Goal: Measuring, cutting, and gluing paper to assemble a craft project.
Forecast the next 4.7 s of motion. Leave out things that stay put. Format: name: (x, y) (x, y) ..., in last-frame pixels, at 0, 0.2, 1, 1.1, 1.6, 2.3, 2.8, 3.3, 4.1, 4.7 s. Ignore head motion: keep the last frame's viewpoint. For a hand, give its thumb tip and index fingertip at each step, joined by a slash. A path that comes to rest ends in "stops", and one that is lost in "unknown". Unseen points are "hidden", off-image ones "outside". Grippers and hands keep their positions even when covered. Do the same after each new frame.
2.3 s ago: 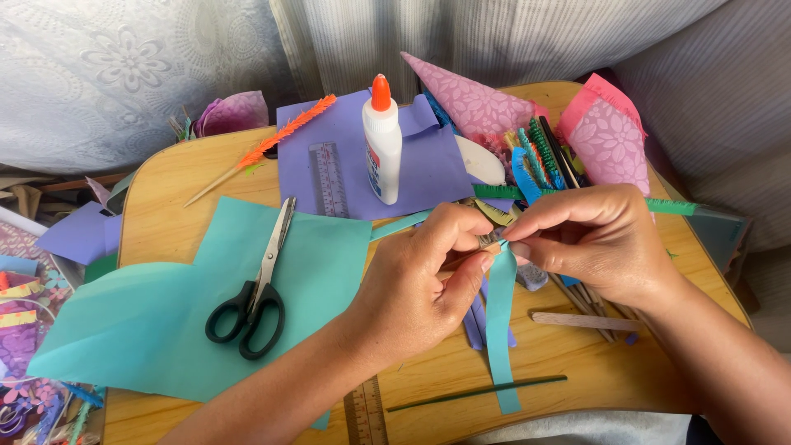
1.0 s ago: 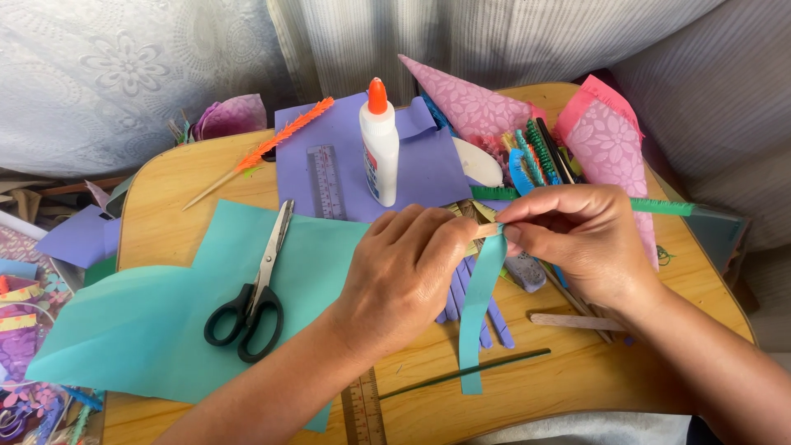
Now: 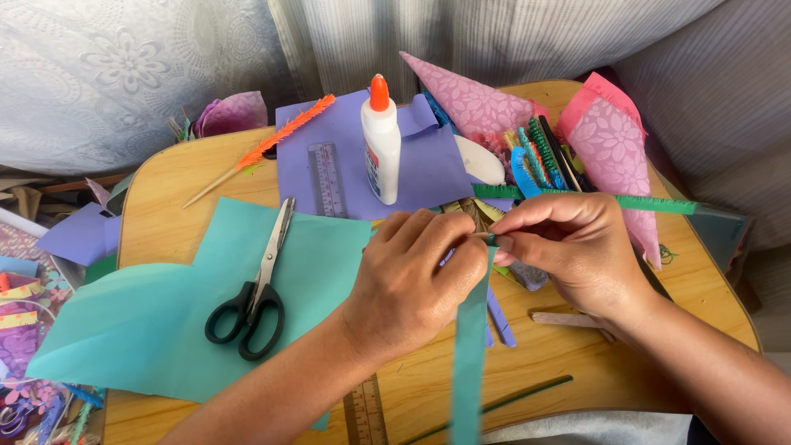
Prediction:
teal paper strip: (470, 336) (469, 336) (457, 337) (457, 337) (459, 341) (471, 350) (466, 352) (474, 350) (450, 353) (462, 341)
wooden craft stick: hidden hidden hidden hidden (430, 249) (438, 261) (434, 261) hidden hidden (492, 248)
left hand: (477, 228)/(461, 263) (475, 233)/(456, 265) (446, 232)/(450, 266) (443, 233)/(450, 265) (473, 240)/(454, 274) (483, 256)/(478, 283) (489, 258)/(476, 282) (484, 255)/(474, 287) (492, 259)/(489, 264) (469, 242)/(486, 247)
right hand: (501, 242)/(496, 228) (504, 247)/(495, 230) (490, 256)/(493, 235) (491, 258)/(493, 236) (504, 253)/(498, 240) (516, 266)/(512, 262) (517, 262)/(510, 259) (503, 284)/(507, 262) (520, 267)/(516, 263) (516, 260)/(518, 253)

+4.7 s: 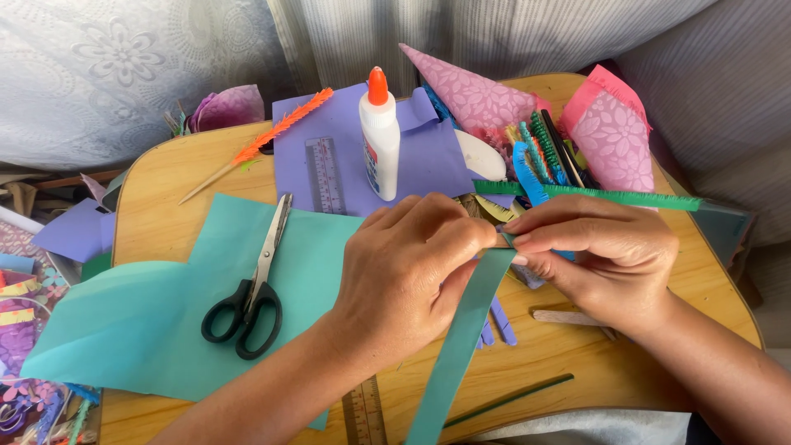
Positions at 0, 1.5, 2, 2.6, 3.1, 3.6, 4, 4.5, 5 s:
teal paper strip: (461, 340) (415, 286) (417, 333) (439, 341) (458, 336) (439, 306) (455, 328) (438, 276) (431, 264)
left hand: (468, 239)/(485, 245) (490, 241)/(480, 251) (479, 225)/(486, 252) (484, 236)/(490, 252) (457, 223)/(483, 247) (476, 229)/(477, 240) (461, 231)/(478, 249) (473, 225)/(474, 222) (476, 228)/(480, 234)
right hand: (516, 258)/(518, 251) (504, 261)/(531, 250) (506, 269)/(512, 244) (518, 268)/(516, 246) (508, 259)/(493, 234) (503, 260)/(492, 238) (496, 266)/(494, 242) (489, 249)/(490, 221) (490, 243)/(493, 235)

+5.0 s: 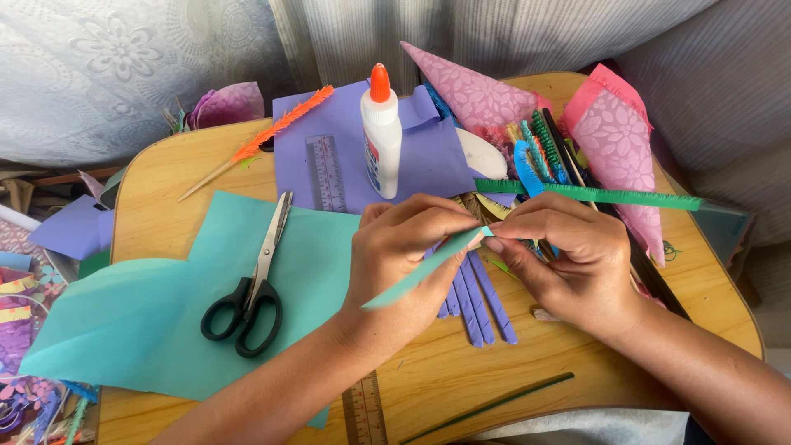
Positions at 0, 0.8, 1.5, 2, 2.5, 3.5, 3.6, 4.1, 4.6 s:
teal paper strip: (430, 263) (439, 317) (437, 244) (440, 265) (435, 228) (440, 245) (440, 245) (452, 255) (456, 241)
left hand: (476, 228)/(480, 234) (473, 228)/(475, 239) (460, 225)/(463, 224) (463, 229)/(465, 227) (472, 230)/(464, 242) (471, 231)/(465, 232) (471, 230)/(465, 235) (468, 233)/(466, 239) (476, 238)/(469, 228)
right hand: (489, 243)/(492, 235) (501, 236)/(489, 240) (489, 241)/(477, 244) (479, 249)/(480, 231) (489, 252)/(486, 241) (491, 248)/(482, 232) (491, 249)/(482, 233) (478, 254)/(483, 239) (484, 239)/(484, 239)

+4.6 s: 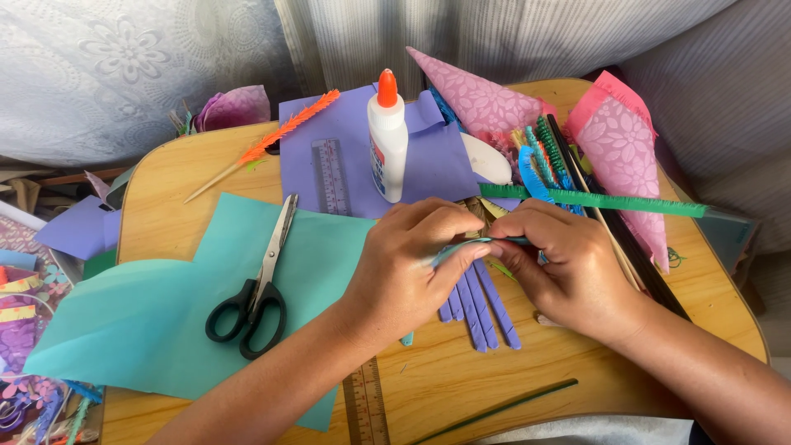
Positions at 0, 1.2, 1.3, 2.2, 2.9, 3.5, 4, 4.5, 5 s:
teal paper strip: (463, 245) (445, 295) (444, 292) (451, 258) (456, 296) (456, 248) (454, 249) (468, 289) (470, 252)
left hand: (484, 242)/(477, 232) (474, 235)/(475, 250) (472, 238)/(477, 248) (475, 240)/(475, 241) (474, 237)/(486, 253) (466, 235)/(475, 243) (466, 236)/(473, 242) (484, 246)/(488, 260) (452, 241)/(469, 242)
right hand: (490, 243)/(491, 243) (504, 243)/(486, 243) (504, 243)/(484, 238) (484, 256)/(478, 238) (493, 248)/(485, 235) (490, 245)/(481, 237) (478, 244)/(475, 238) (505, 254)/(501, 242) (498, 251)/(485, 239)

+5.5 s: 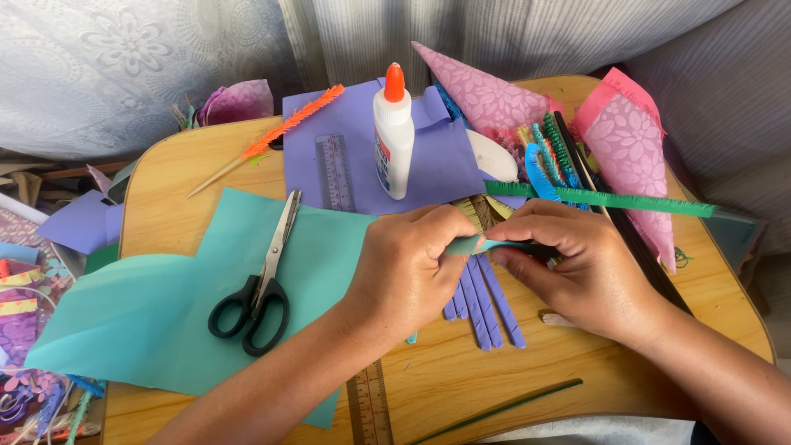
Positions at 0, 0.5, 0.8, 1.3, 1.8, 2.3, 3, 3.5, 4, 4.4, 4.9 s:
teal paper strip: (472, 245) (470, 240) (490, 275) (486, 244) (481, 240) (479, 231) (486, 257) (486, 246) stops
left hand: (458, 239)/(467, 243) (475, 242)/(475, 246) (485, 239)/(470, 267) (449, 241)/(476, 236) (477, 238)/(463, 252) (487, 249)/(483, 236) (484, 228)/(479, 250) (461, 226)/(474, 245) (462, 239)/(472, 241) (469, 233)/(482, 241) (474, 222)/(474, 245)
right hand: (497, 255)/(487, 236) (490, 253)/(487, 242) (508, 258)/(493, 241) (505, 257)/(490, 246) (491, 259)/(486, 249) (497, 244)/(498, 245) (506, 249)/(496, 244) (510, 250)/(484, 238) (490, 258)/(477, 240) (493, 258)/(480, 248) (501, 251)/(491, 252)

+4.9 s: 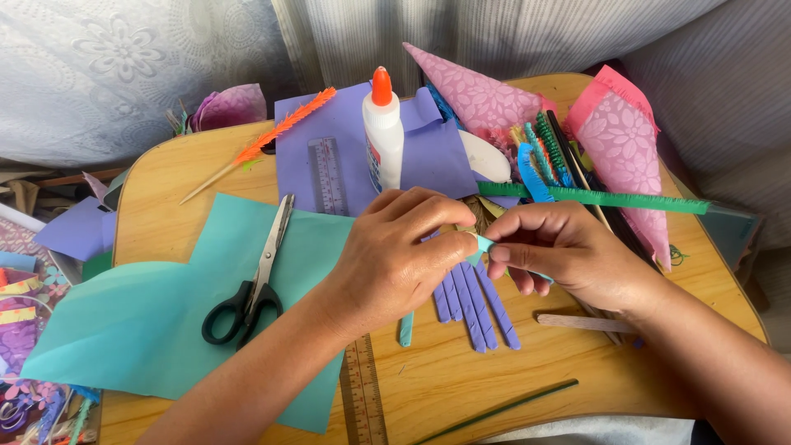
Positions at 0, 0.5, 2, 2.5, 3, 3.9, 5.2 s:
teal paper strip: (480, 246) (478, 245) (481, 242) (480, 231) (478, 227) (476, 226) (492, 233)
wooden craft stick: (512, 261) (507, 257) (512, 256) (508, 249) (499, 237) (504, 236) (497, 235)
left hand: (464, 224)/(464, 247) (461, 238)/(460, 248) (456, 231)/(472, 211) (462, 232)/(460, 248) (456, 230)/(456, 242) (458, 232)/(460, 241) (454, 218)/(453, 221)
right hand: (494, 252)/(484, 254) (489, 253)/(483, 256) (495, 257)/(492, 241) (491, 248)/(486, 231) (490, 246)/(487, 230) (481, 237)/(479, 223) (486, 249)/(479, 209)

